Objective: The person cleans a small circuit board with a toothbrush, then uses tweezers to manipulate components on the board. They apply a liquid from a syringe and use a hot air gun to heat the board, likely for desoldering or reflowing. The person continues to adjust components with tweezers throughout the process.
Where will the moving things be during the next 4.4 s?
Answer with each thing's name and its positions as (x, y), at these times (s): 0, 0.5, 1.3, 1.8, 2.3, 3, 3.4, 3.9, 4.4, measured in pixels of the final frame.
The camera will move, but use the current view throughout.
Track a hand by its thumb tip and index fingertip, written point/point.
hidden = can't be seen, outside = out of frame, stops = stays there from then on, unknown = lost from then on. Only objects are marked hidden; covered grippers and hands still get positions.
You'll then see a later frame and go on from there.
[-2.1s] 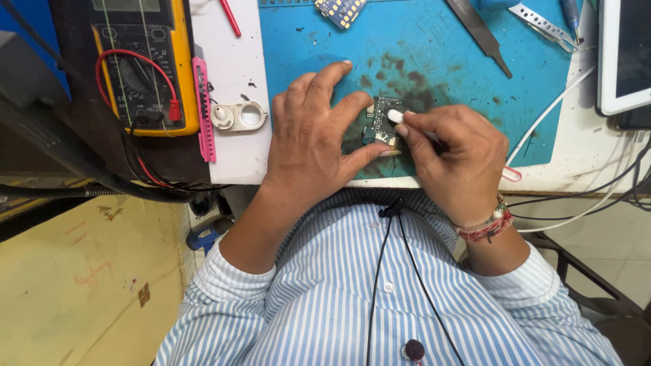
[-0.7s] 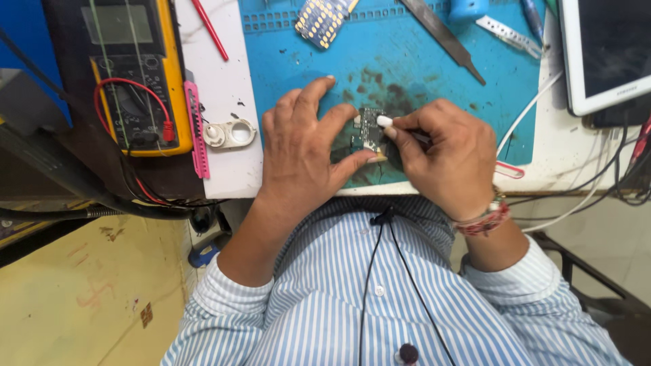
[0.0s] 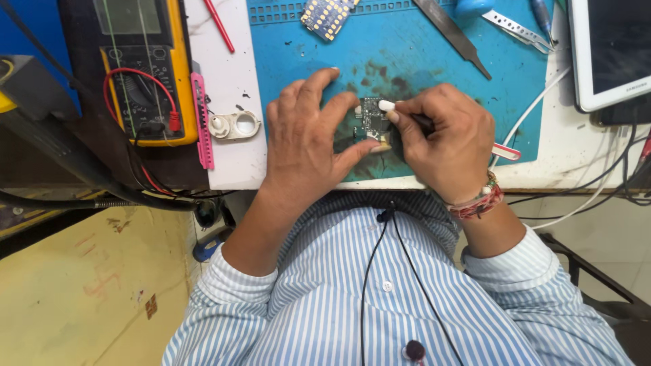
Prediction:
white and pink toothbrush: (448, 130) (447, 130) (444, 126) (460, 119) (446, 128) (449, 120) (459, 128) (461, 125) (453, 133)
left hand: (377, 149)/(351, 101) (378, 147)/(353, 95) (377, 144)/(355, 97) (381, 146)/(357, 100) (390, 145)/(363, 94) (387, 148)/(366, 97) (386, 148)/(365, 99) (388, 141)/(367, 94) (384, 143)/(365, 95)
right hand: (394, 111)/(405, 111) (391, 114)/(400, 111) (388, 114)/(395, 108) (419, 88)/(428, 83) (400, 105)/(406, 101) (395, 108)/(401, 101) (401, 116)/(407, 109) (403, 113)/(409, 104) (400, 120)/(404, 113)

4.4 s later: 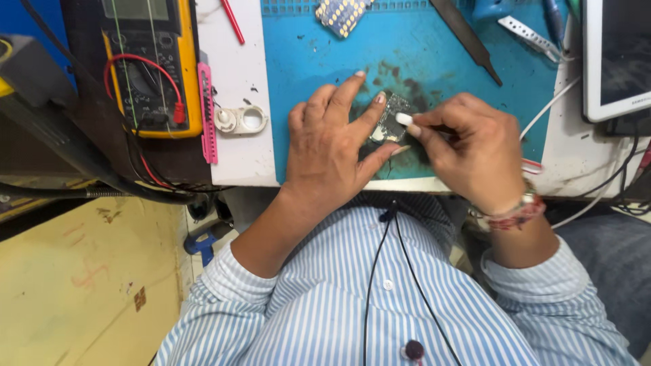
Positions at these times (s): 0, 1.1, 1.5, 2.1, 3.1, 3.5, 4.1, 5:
white and pink toothbrush: (468, 143) (456, 128) (474, 145) (470, 140) (466, 144) (467, 142) (456, 136) (456, 134)
right hand: (414, 126)/(419, 120) (408, 105)/(416, 102) (419, 124)/(427, 116) (417, 115)/(424, 111) (417, 119)/(425, 119) (412, 112)/(423, 111) (408, 112)/(416, 109) (411, 112)/(416, 111)

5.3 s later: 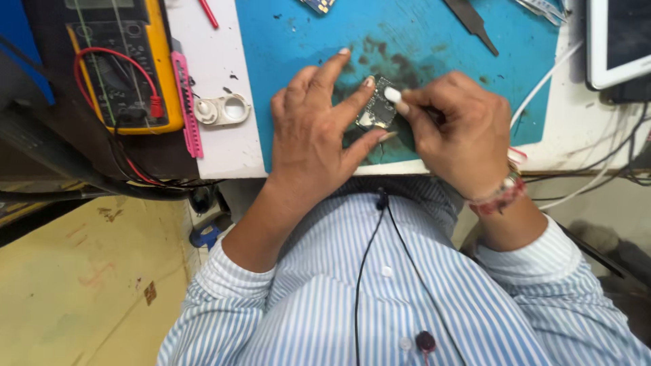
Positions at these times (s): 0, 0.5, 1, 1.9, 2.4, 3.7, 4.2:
small circuit board: (378, 105) (378, 112) (374, 110) (377, 112) (386, 116) stops
white and pink toothbrush: (455, 125) (445, 118) (446, 120) (470, 158) (475, 146) (454, 106) (465, 96)
left hand: (382, 138)/(366, 86) (384, 142)/(369, 89) (384, 139)/(372, 85) (389, 152)/(362, 82) (379, 144)/(376, 95) stops
right hand: (404, 104)/(410, 99) (399, 89)/(407, 92) (396, 94)/(402, 90) (428, 128)/(436, 126) (426, 133)/(432, 123) (409, 132)/(391, 128) (418, 118)/(403, 122)

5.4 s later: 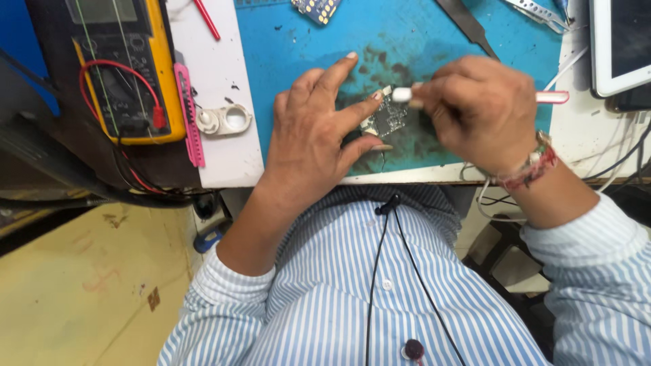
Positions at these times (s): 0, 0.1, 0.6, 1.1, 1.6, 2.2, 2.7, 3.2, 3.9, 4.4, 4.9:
small circuit board: (387, 114) (384, 108) (383, 108) (377, 101) (375, 105) (381, 106) (381, 104) (375, 97) (370, 99) (370, 99) (375, 104)
white and pink toothbrush: (480, 97) (461, 119) (464, 109) (493, 41) stops
perforated metal tweezers: (538, 12) (538, 12) (538, 12) (538, 12) (538, 12) (538, 12) (538, 12) (534, 8) (444, 143) (477, 138) (451, 120)
left hand: (379, 148)/(378, 99) (376, 144)/(376, 97) (377, 143)/(377, 95) (361, 125)/(373, 81) (368, 129)/(366, 78) (371, 131)/(362, 106) (371, 131)/(357, 113) (368, 127)/(360, 86) (396, 188)/(390, 152) (391, 191)/(354, 185) (380, 141)/(381, 113)
right hand: (413, 102)/(415, 103) (407, 134)/(399, 130) (419, 121)/(403, 121) (436, 97)/(452, 83) (409, 117)/(419, 111) (405, 120)/(413, 114) (407, 121)/(416, 115) (519, 66)/(513, 47) (454, 147)/(449, 126) (465, 146)/(468, 135) (437, 112)/(452, 103)

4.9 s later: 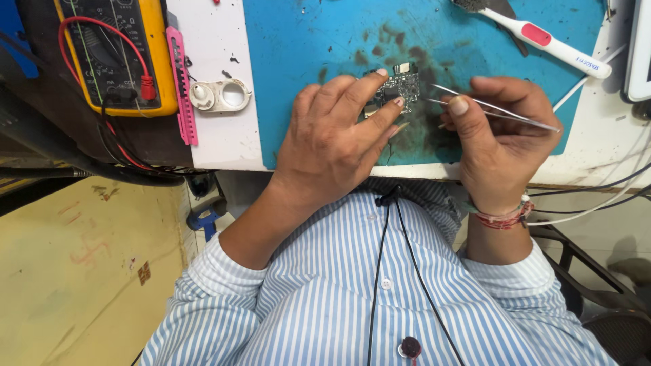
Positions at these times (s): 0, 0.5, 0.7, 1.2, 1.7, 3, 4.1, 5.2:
perforated metal tweezers: (494, 110) (481, 110) (481, 109) (483, 109) (481, 109) stops
right hand: (458, 103)/(475, 94) (446, 100)/(463, 92) (447, 99)/(463, 93) (449, 99)/(465, 93) (448, 96)/(463, 92) (448, 94)/(460, 97) (450, 97)/(464, 91) (448, 98)/(459, 98)

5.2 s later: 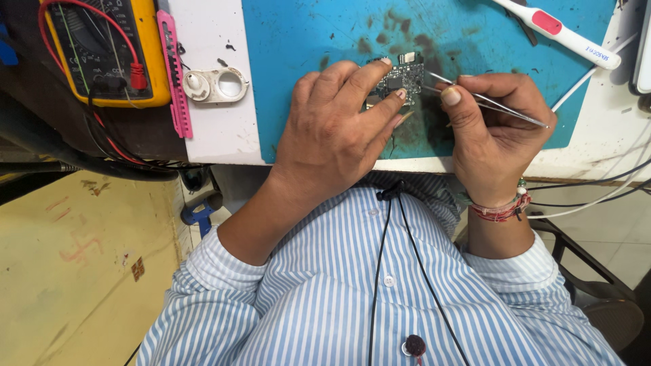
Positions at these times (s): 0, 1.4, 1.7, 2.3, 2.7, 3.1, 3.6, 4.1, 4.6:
perforated metal tweezers: (486, 102) (487, 104) (488, 106) (486, 105) (515, 113) hidden hidden hidden hidden
white Samsung tablet: (644, 49) (644, 49) (644, 49) (644, 49) (644, 49) (644, 49) (644, 49) outside outside
right hand: (452, 91)/(463, 91) (454, 90)/(469, 86) (454, 90)/(467, 90) (453, 87)/(466, 90) (486, 92)/(481, 110) outside (637, 93)/(633, 83) outside outside/(637, 67)

